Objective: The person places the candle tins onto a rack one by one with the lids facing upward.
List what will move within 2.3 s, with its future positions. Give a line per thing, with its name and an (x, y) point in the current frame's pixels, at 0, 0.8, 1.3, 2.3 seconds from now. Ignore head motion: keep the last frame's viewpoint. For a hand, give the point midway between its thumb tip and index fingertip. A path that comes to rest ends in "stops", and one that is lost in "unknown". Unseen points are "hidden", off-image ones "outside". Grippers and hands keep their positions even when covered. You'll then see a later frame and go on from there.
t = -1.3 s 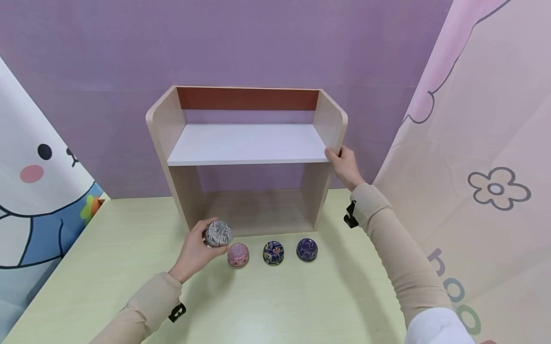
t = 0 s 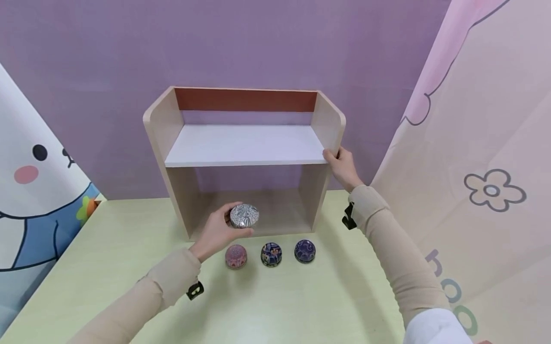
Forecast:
silver patterned candle tin: (244, 217) (269, 177) (284, 159) (301, 142)
left hand: (247, 217) (273, 177) (286, 158) (302, 142)

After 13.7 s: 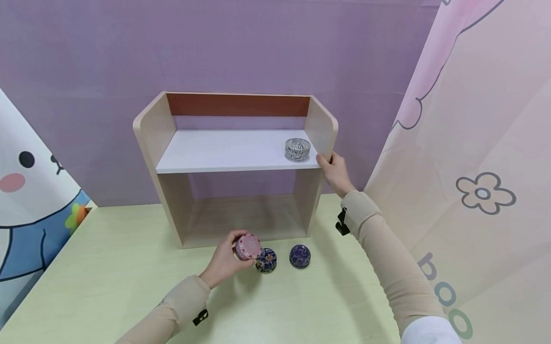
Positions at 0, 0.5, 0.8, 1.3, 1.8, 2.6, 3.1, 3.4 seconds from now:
pink patterned candle tin: (248, 247) (250, 247) (249, 246) (250, 239) (254, 222) (262, 181) (260, 158) (262, 148)
left hand: (249, 248) (251, 245) (252, 245) (253, 238) (258, 222) (265, 180) (265, 156) (266, 146)

